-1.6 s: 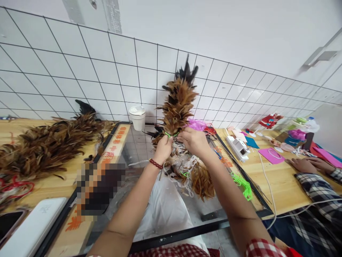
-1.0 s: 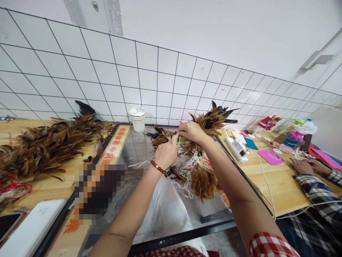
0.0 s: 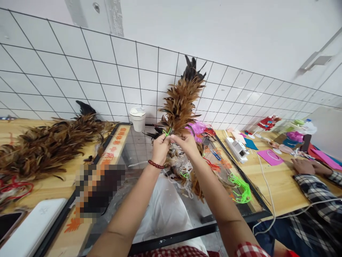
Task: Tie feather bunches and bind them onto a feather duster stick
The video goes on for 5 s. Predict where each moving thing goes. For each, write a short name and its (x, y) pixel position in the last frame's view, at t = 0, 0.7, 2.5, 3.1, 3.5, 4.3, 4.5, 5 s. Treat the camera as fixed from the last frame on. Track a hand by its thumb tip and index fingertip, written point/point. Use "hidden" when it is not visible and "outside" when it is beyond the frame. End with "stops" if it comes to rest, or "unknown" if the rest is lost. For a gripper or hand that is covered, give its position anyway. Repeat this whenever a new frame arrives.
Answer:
brown feather duster with black tip: (182, 102) (179, 102) (106, 58) (73, 69) (111, 73) (153, 81) (155, 84) (166, 91)
white binding string: hidden (174, 141) (156, 146) (159, 144) (160, 143) (161, 156) (162, 158) hidden
left hand: (172, 135)/(172, 138) (169, 135)/(169, 139) (118, 125)/(110, 133) (103, 126)/(101, 129) (126, 125)/(125, 129) (153, 127)/(150, 132) (153, 128)/(150, 132) (162, 132)/(160, 135)

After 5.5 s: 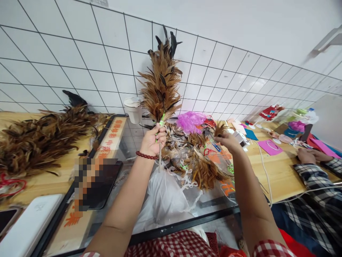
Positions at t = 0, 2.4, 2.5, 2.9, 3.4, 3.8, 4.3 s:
brown feather duster with black tip: (162, 82) (156, 82) (161, 83) (178, 83) (185, 86) (177, 81) (202, 106)
small brown feather bunch: (220, 130) hidden (218, 137) (182, 124) (181, 121) hidden hidden
left hand: (162, 125)/(158, 128) (157, 124)/(156, 126) (162, 125)/(160, 128) (170, 128)/(166, 130) (177, 127)/(171, 133) (171, 125)/(166, 131) (173, 138)/(176, 137)

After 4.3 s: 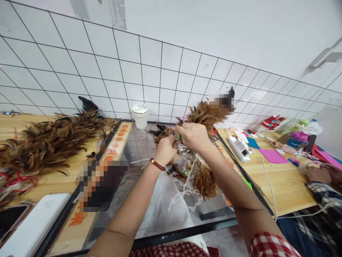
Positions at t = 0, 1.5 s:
brown feather duster with black tip: (206, 114) (106, 54)
left hand: (178, 143)/(180, 142) (118, 124)/(108, 123)

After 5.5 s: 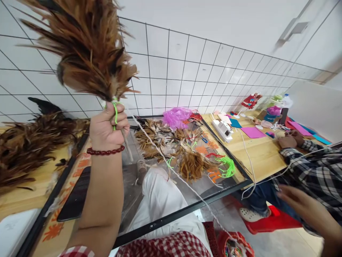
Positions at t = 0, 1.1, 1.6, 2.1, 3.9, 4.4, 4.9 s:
brown feather duster with black tip: (88, 43) (150, 81) (156, 77) (162, 82) (186, 126) (45, 54) (89, 55)
white binding string: (179, 176) (176, 166) (177, 168) (180, 173) (246, 157) (208, 153) (180, 171)
small brown feather bunch: hidden (188, 113) (163, 119) (167, 123) hidden hidden hidden
left hand: (109, 103)/(112, 107) (154, 125)/(154, 128) (157, 123)/(155, 132) (164, 126)/(159, 134) (132, 139)/(131, 141) (78, 108)/(79, 113) (110, 110)/(112, 115)

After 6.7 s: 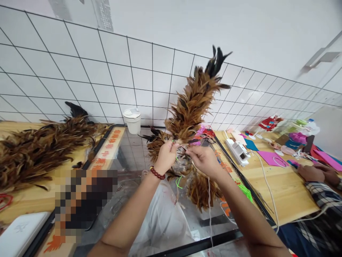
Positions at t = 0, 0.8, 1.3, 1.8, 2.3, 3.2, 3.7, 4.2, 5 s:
brown feather duster with black tip: (193, 102) (206, 151) (161, 87) (159, 87) (151, 84) (170, 98) (175, 96) (186, 96) (232, 143)
white binding string: (209, 193) (238, 180) (202, 165) (178, 191) (181, 189) (187, 193) (188, 195) (195, 195) (208, 189)
left hand: (180, 145)/(179, 146) (167, 157)/(171, 154) (155, 132)/(151, 137) (158, 132)/(156, 136) (157, 130)/(157, 135) (170, 136)/(167, 142) (175, 139)/(172, 143) (172, 141)/(172, 144) (177, 156)/(183, 149)
right hand: (186, 153)/(184, 156) (215, 140)/(216, 143) (246, 196)/(251, 204) unknown

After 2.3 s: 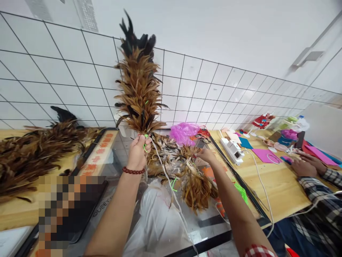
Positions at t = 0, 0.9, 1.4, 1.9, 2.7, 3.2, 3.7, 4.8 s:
brown feather duster with black tip: (139, 86) (160, 100) (165, 98) (177, 97) (223, 143) (206, 125) (161, 83) (163, 103)
white binding string: (174, 193) (180, 196) (181, 199) (187, 198) (201, 191) (218, 158) (181, 195) (183, 199)
left hand: (148, 133)/(148, 137) (161, 139)/(159, 144) (166, 142)/(164, 146) (165, 143)/(164, 146) (169, 159)/(176, 151) (148, 153)/(147, 154) (159, 138)/(151, 145) (164, 141)/(160, 145)
right hand: (196, 155)/(200, 158) (160, 143)/(165, 146) (162, 141)/(169, 138) (172, 156)/(175, 164) (178, 140)/(179, 143) (238, 161)/(240, 166) (194, 160)/(196, 162) (170, 149)/(171, 146)

